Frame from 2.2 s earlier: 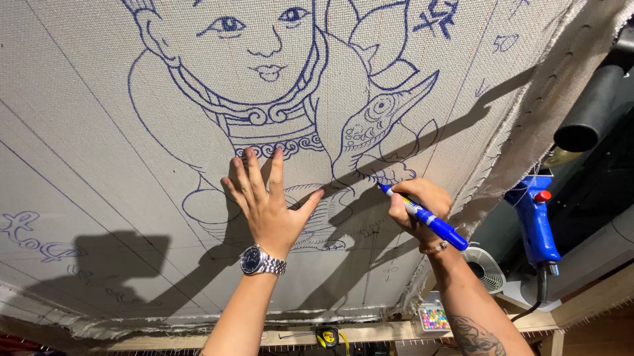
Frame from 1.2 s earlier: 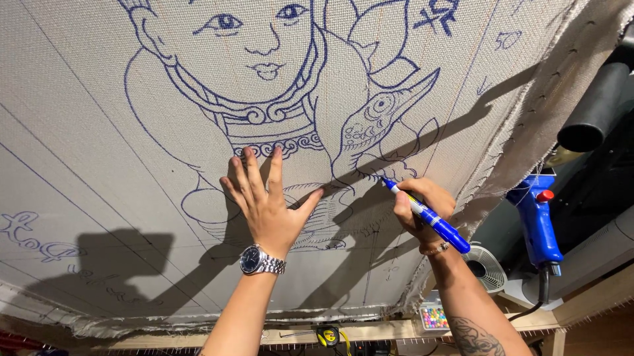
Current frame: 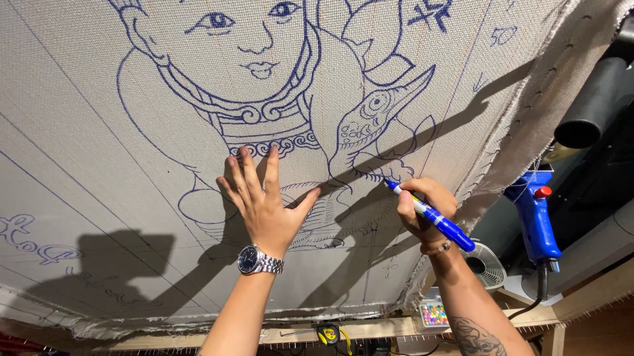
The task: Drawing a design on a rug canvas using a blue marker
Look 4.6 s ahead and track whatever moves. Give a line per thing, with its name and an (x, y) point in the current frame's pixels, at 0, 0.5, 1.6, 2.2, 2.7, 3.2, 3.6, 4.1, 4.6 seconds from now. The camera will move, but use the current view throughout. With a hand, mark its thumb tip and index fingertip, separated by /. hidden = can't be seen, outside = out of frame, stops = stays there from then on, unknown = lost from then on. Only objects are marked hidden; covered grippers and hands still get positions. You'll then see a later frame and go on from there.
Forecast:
blue marker: (429, 213) (438, 216) (446, 217) (439, 214) (444, 215) (442, 215) (445, 216) (441, 218) (450, 223)
right hand: (402, 190)/(402, 188) (409, 195)/(408, 191) (417, 196)/(415, 194) (411, 191)/(409, 189) (412, 196)/(408, 198) (412, 195)/(410, 194) (415, 194)/(412, 198) (412, 197)/(409, 198) (422, 202)/(417, 204)

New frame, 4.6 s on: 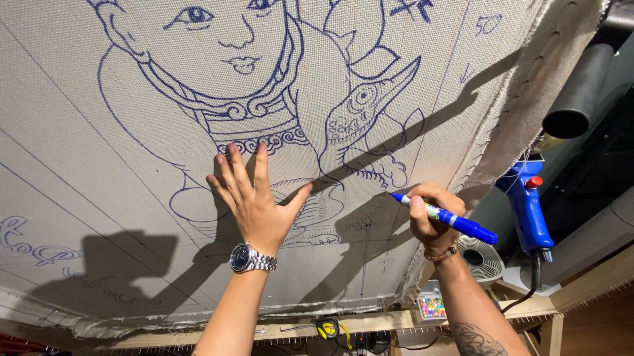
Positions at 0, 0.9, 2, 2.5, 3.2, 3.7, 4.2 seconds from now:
blue marker: (443, 217) (477, 231) (463, 216) (429, 219) (472, 190) (453, 169) (447, 162)
left hand: (311, 185)/(262, 145) (333, 204)/(291, 171) (338, 188)/(302, 152) (340, 192)/(302, 156) (338, 191)/(302, 155) (338, 191)/(302, 155) (344, 188)/(315, 160)
right hand: (415, 195)/(410, 198) (456, 204)/(457, 197) (441, 194)/(450, 183) (407, 200)/(418, 193) (449, 167)/(459, 161) (422, 147)/(435, 137) (423, 144)/(436, 130)

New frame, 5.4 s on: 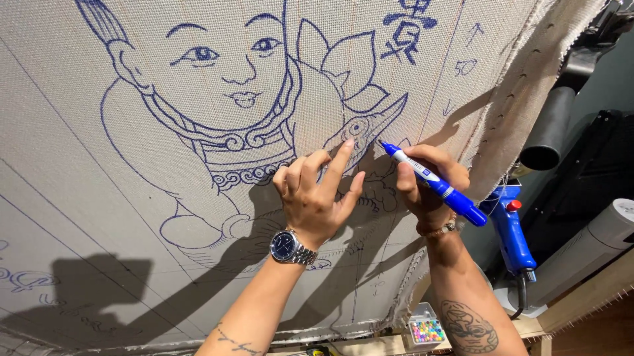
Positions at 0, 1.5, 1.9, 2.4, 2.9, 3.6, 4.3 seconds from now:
blue marker: (432, 181) (433, 179) (435, 178) (431, 176) (432, 176) (446, 185) (432, 179)
left hand: (359, 176)/(351, 145) (343, 177)/(341, 148) stops

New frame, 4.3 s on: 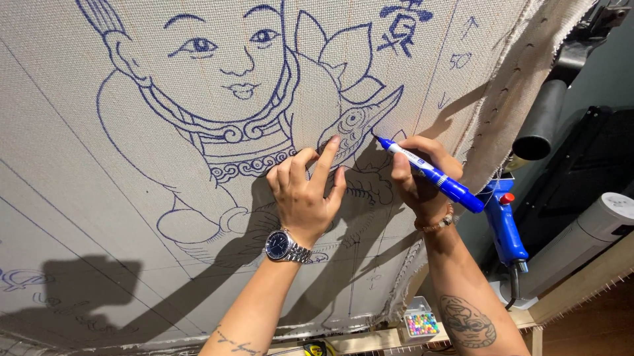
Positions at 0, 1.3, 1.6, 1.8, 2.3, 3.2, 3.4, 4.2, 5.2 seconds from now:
blue marker: (429, 172) (440, 179) (442, 183) (442, 185) (437, 190) (436, 192) (433, 194) (438, 190) (449, 176)
right hand: (398, 152)/(404, 144) (408, 160)/(415, 154) (410, 164)/(415, 158) (410, 167)/(414, 161) (402, 172)/(407, 169) (398, 175)/(402, 173) (395, 177)/(398, 175) (402, 171)/(404, 169) (425, 154)/(430, 144)

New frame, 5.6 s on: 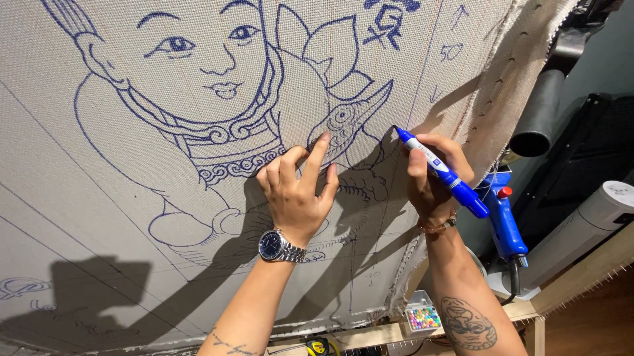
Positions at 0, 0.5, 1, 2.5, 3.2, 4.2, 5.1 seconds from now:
blue marker: (441, 170) (444, 173) (446, 183) (426, 195) (432, 193) (446, 186) (437, 172)
right hand: (415, 147)/(420, 137) (415, 149)/(421, 142) (415, 159)/(421, 153) (390, 177)/(393, 173) (399, 174)/(404, 167) (417, 163)/(419, 158) (412, 149)/(420, 140)

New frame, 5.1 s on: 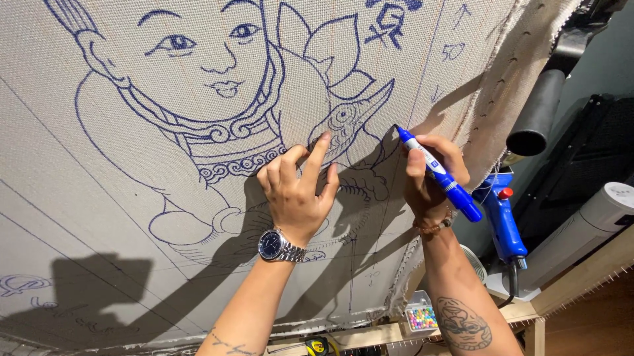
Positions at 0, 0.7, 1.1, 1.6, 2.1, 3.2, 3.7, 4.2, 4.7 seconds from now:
blue marker: (438, 172) (433, 177) (435, 180) (437, 185) (437, 187) (413, 191) (400, 186) stops
left hand: (333, 166)/(328, 137) (334, 167)/(328, 138) (334, 167)/(328, 137) (333, 166)/(328, 137) (334, 166)/(328, 137) (333, 184)/(321, 158) (328, 181)/(302, 150) stops
right hand: (414, 149)/(421, 140) (404, 154)/(409, 146) (402, 159)/(407, 154) (403, 163)/(407, 160) (401, 167)/(404, 166) (382, 175)/(387, 162) (370, 170)/(374, 158) (367, 170)/(372, 158) (365, 167)/(369, 156)

